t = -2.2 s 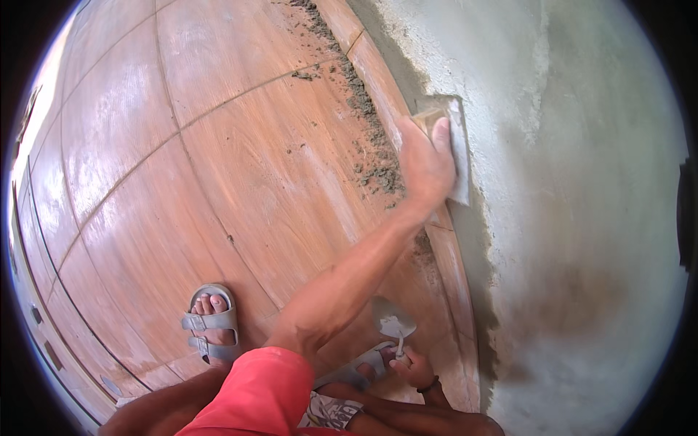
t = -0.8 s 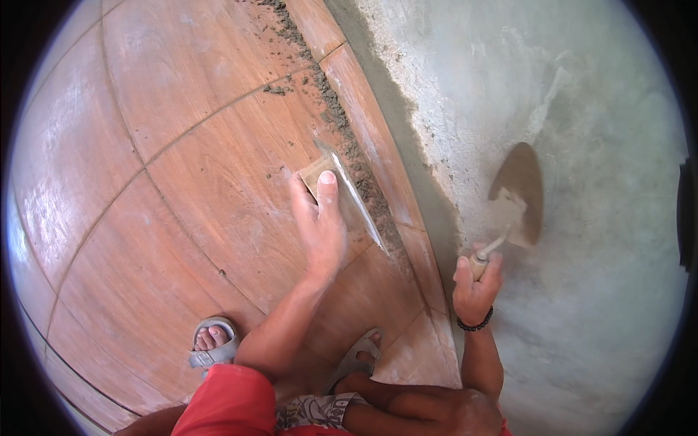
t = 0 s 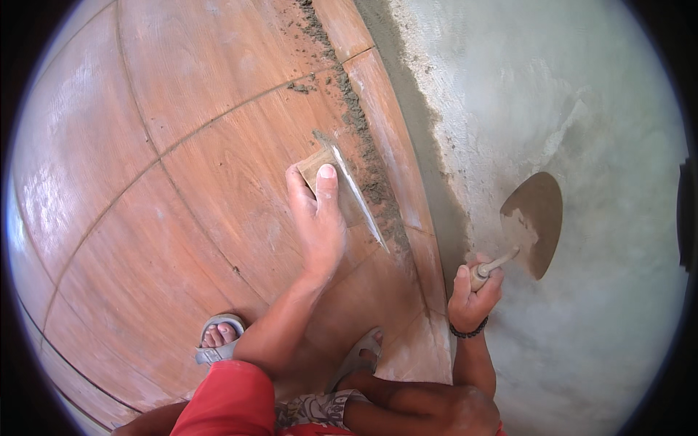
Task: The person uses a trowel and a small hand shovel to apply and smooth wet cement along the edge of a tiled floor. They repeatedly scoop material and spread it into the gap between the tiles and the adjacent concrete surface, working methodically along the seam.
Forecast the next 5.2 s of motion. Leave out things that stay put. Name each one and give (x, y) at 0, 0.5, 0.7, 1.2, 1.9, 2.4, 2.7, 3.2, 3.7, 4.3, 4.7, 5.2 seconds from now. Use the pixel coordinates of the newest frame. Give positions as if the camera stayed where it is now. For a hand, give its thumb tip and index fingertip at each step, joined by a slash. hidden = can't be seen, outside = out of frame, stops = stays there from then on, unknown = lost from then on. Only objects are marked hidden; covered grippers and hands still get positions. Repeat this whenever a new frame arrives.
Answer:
rectangular finishing trowel with wooden handle: (345, 187) (351, 188) (374, 142) (310, 46) (311, 9) outside outside outside outside outside outside outside
pointed masonry trowel (small hand shovel): (527, 231) (489, 223) (456, 243) (445, 202) (344, 172) (340, 132) (318, 114) (311, 146) (302, 132) (303, 112) (294, 113) (292, 113)
left hand: (325, 166)/(324, 154) (332, 168)/(326, 162) (345, 121)/(336, 117) (246, 28)/(258, 37) outside/(272, 8) outside outside outside outside outside outside outside
right hand: (459, 264)/(470, 254) (452, 273)/(462, 261) (442, 296)/(451, 282) (478, 275)/(480, 250) (350, 244)/(346, 226) (320, 191)/(318, 180) (293, 169)/(296, 152) (299, 208)/(307, 189) (297, 188)/(305, 172) (292, 166)/(303, 150) (289, 168)/(297, 149) (291, 167)/(297, 151)

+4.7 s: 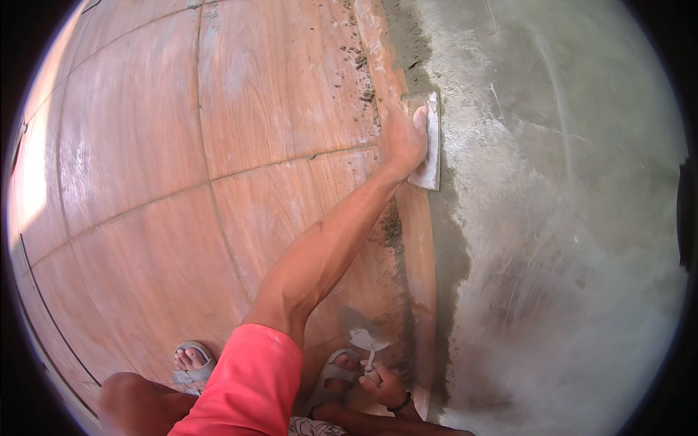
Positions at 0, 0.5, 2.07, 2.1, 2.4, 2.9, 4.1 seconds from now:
rectangular finishing trowel with wooden handle: (426, 140) (403, 86) (400, 244) (388, 228) (384, 176) (402, 183) (419, 262)
pointed masonry trowel (small hand shovel): (366, 336) (365, 334) (361, 344) (368, 343) (364, 337) (371, 345) (387, 365)
left hand: (420, 107)/(395, 102) (395, 63)/(373, 66) (400, 222)/(394, 213) (380, 197)/(379, 193) (365, 138)/(385, 143) (383, 148)/(400, 151) (409, 241)/(410, 238)
right hand: (361, 379)/(365, 363) (363, 379)/(365, 363) (358, 387)/(362, 372) (360, 387)/(364, 371) (360, 382)/(365, 366) (365, 384)/(368, 369) (372, 400)/(376, 389)

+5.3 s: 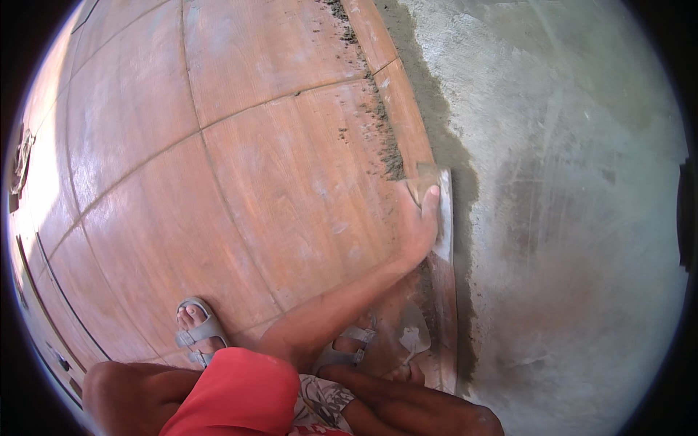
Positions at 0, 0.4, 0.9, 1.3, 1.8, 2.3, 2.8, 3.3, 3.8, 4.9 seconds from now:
rectangular finishing trowel with wooden handle: (438, 209) (483, 217) (431, 138) (487, 298) (480, 247) (457, 201) (471, 249) (372, 147) (420, 89) (436, 71)
pointed masonry trowel (small hand shovel): (413, 335) (407, 334) (407, 341) (406, 321) (408, 348) (404, 330) (403, 308) (387, 232) (399, 254) (441, 309)
left hand: (433, 188)/(418, 183) (480, 207)/(459, 191) (422, 111)/(403, 112) (484, 295)/(467, 278) (480, 237)/(459, 228) (450, 182)/(431, 179) (471, 234)/(452, 215) (349, 115)/(343, 123) (406, 62)/(394, 69) (421, 48)/(405, 53)
right hand: (393, 372)/(399, 360) (392, 370)/(397, 357) (391, 376)/(396, 364) (393, 365)/(396, 354) (386, 376)/(392, 364) (388, 369)/(394, 358) (389, 335)/(387, 322) (378, 287)/(373, 271) (382, 300)/(381, 288) (434, 372)/(450, 348)

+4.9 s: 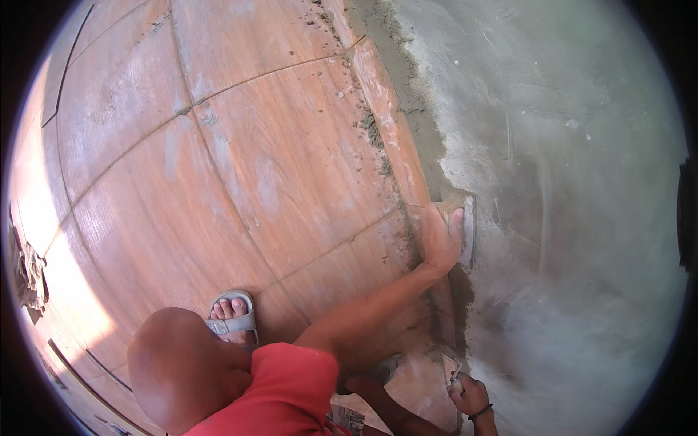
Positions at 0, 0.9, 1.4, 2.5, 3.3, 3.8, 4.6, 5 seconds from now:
rectangular finishing trowel with wooden handle: (461, 229) (423, 183) (454, 203) (411, 164) (411, 120) (450, 193) (417, 112) (406, 88)
pointed masonry trowel (small hand shovel): (449, 358) (438, 358) (441, 356) (470, 337) (470, 331) (450, 327) (459, 335) (452, 334)
left hand: (454, 207)/(438, 199) (415, 160)/(397, 156) (450, 189)/(430, 187) (404, 138)/(388, 139) (398, 91)/(379, 94) (444, 169)/(424, 165) (409, 87)/(386, 90) (395, 63)/(373, 66)
right hand: (448, 391)/(456, 377) (429, 395)/(430, 383) (430, 396)/(438, 385) (447, 390)/(456, 380) (450, 388)/(463, 369) (443, 380)/(453, 363) (444, 388)/(453, 372) (439, 388)/(446, 374)

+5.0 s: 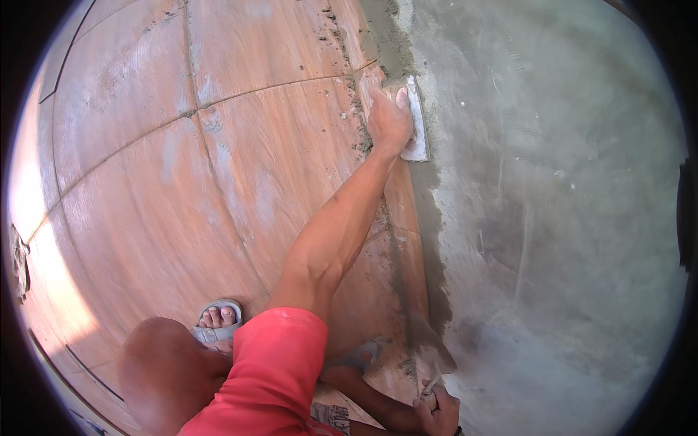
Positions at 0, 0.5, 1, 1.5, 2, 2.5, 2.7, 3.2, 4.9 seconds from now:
rectangular finishing trowel with wooden handle: (410, 119) (418, 141) (411, 113) (419, 232) (401, 231) (404, 235) (403, 235) (407, 164) (419, 146)
pointed masonry trowel (small hand shovel): (432, 351) (427, 343) (425, 344) (464, 275) (444, 73) (432, 56) (409, 68) (505, 131) (492, 81)
left hand: (404, 94)/(381, 94) (413, 113)/(390, 112) (404, 85)/(382, 88) (417, 204)/(399, 205) (397, 206)/(383, 209) (400, 212)/(383, 216) (402, 210)/(385, 215) (400, 145)/(384, 149) (412, 126)/(392, 126)
right hand: (419, 400)/(426, 387) (418, 393)/(426, 378) (418, 393)/(426, 379) (439, 339)/(448, 317) (412, 127)/(432, 114) (396, 121)/(417, 108) (394, 124)/(413, 113) (461, 208)/(474, 186) (493, 142)/(496, 138)

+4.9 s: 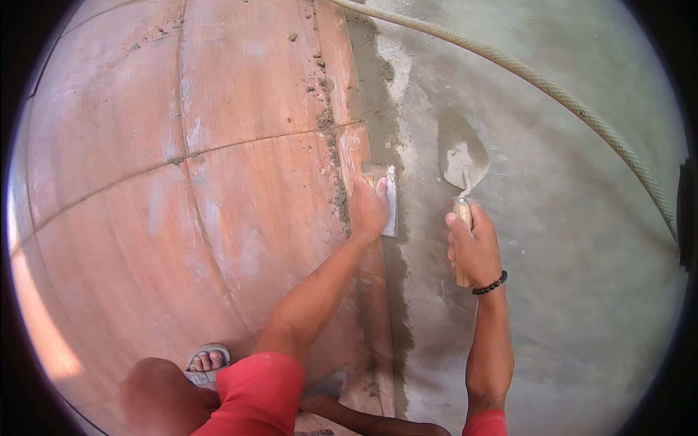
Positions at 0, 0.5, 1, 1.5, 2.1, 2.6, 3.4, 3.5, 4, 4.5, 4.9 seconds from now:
rectangular finishing trowel with wooden handle: (384, 199) (378, 164) (375, 155) (366, 113) (393, 150) (395, 138) (219, 100) (223, 100) (232, 102) stops
pointed masonry trowel (small hand shovel): (464, 158) (599, 249) (603, 256) (604, 255) (606, 260) (604, 257) (478, 92) (477, 97) (426, 90) (420, 97) (417, 109)
left hand: (379, 181)/(360, 179) (374, 142)/(355, 141) (371, 134)/(349, 133) (365, 98)/(346, 101) (390, 122)/(369, 123) (389, 109)/(367, 111) (208, 79)/(199, 85) (211, 79)/(202, 85) (219, 82)/(209, 83) stops
right hand: (459, 214)/(459, 206) (554, 301)/(563, 277) (553, 299)/(563, 277) (552, 297)/(563, 276) (553, 301)/(566, 279) (551, 299)/(563, 279) (391, 127)/(404, 122) (387, 127)/(400, 123) (383, 135)/(393, 128) (380, 138)/(389, 132) (382, 149)/(389, 144)

